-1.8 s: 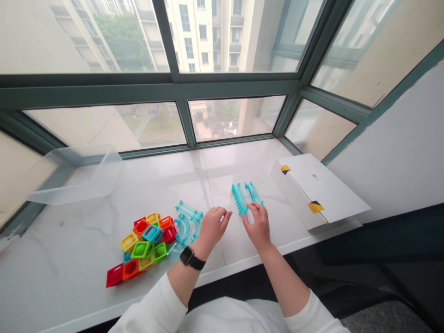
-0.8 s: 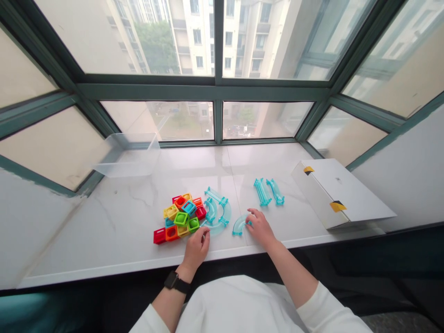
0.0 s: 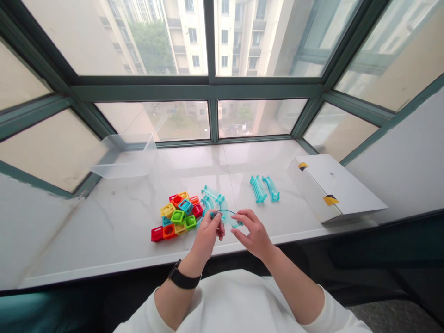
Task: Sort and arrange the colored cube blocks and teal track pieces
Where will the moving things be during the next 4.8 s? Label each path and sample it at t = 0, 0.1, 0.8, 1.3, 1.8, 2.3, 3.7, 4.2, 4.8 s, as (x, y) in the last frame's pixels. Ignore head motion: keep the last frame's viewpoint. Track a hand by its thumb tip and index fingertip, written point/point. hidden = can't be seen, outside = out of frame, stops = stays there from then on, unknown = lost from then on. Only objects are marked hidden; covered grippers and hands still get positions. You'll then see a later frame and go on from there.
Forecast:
curved teal track piece: (226, 218) (226, 219) (236, 206) (238, 206) (243, 195) (240, 191) stops
curved teal track piece: (222, 207) (222, 207) (222, 207) (222, 207) (222, 207) (222, 207) (222, 207) (223, 209) (231, 200)
left hand: (221, 213)/(221, 216) (220, 213)/(220, 217) (233, 221)/(232, 216) (236, 219)/(235, 216) (234, 226)/(238, 221) (234, 227)/(239, 226) (222, 226)/(227, 227) (215, 230)/(222, 219) (215, 230)/(222, 220)
right hand: (235, 228)/(232, 218) (236, 230)/(231, 220) (239, 225)/(239, 225) (244, 224)/(239, 222) (248, 210)/(242, 208) (244, 204)/(239, 201) (239, 212)/(236, 209) (227, 215)/(223, 213) (234, 215)/(233, 208)

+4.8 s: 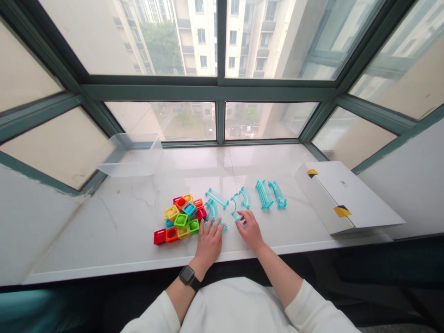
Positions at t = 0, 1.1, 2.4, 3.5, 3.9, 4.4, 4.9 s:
curved teal track piece: (237, 205) (238, 206) (253, 205) (248, 192) stops
left hand: (218, 235)/(226, 225) (235, 227)/(234, 234) (235, 217)/(240, 214) (246, 214)/(244, 199) stops
right hand: (238, 220)/(237, 213) (232, 232)/(236, 206) (256, 225)/(253, 219) (251, 207)/(247, 201) stops

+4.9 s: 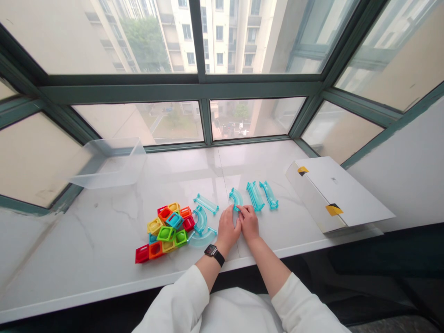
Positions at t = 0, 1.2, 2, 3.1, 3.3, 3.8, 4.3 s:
curved teal track piece: (202, 241) (202, 241) (202, 241) (223, 238) (228, 236) (224, 233) (229, 223)
left hand: (236, 219)/(235, 206) (237, 219)/(234, 205) (205, 258)/(210, 250) (216, 242)/(218, 234) (222, 234)/(224, 236) (217, 230)/(219, 227) (232, 237)/(231, 236)
right hand: (242, 212)/(237, 207) (241, 211)/(237, 205) (218, 239)/(215, 226) (231, 233)/(229, 237) (233, 233)/(234, 237) (232, 230)/(230, 236) (237, 229)/(234, 220)

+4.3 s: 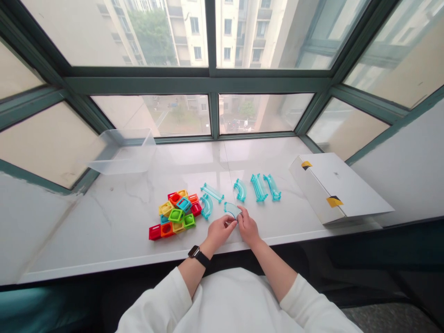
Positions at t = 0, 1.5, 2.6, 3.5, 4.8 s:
curved teal track piece: (233, 210) (241, 189) stops
left hand: (235, 222)/(234, 222) (237, 208)/(238, 201) (237, 208)/(238, 202) (237, 208)/(238, 202) (230, 220)/(223, 231)
right hand: (240, 216)/(238, 208) (247, 197)/(243, 196) (246, 199)/(242, 195) (247, 199)/(243, 192) (240, 219)/(235, 213)

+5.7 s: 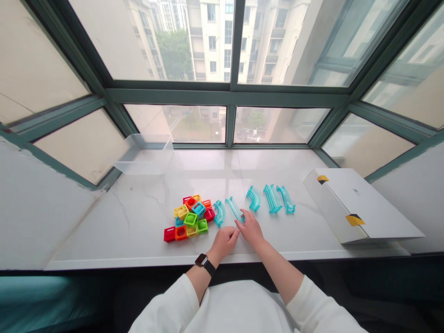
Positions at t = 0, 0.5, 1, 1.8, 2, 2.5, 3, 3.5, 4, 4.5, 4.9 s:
straight teal track piece: (234, 210) (240, 217) (237, 225) (237, 228) (239, 223) (238, 224) (234, 228) (231, 224) (233, 222) (271, 201) (283, 194)
left hand: (238, 230)/(234, 242) (237, 229)/(234, 239) (239, 230)/(239, 233) (228, 221)/(237, 235) (236, 227)/(240, 230) (236, 226)/(238, 233) (241, 231)/(239, 231) (235, 224)/(235, 231) (234, 225)/(235, 226) (237, 228)/(238, 230) (238, 229)/(238, 231)
right hand: (238, 220)/(239, 210) (242, 233)/(242, 223) (245, 232)/(245, 238) (246, 235)/(240, 235) (250, 235)/(242, 230) (248, 234)/(244, 228) (248, 232)/(241, 230) (242, 241)/(239, 227) (241, 240)/(240, 227) (271, 219)/(274, 210) (280, 203)/(285, 198)

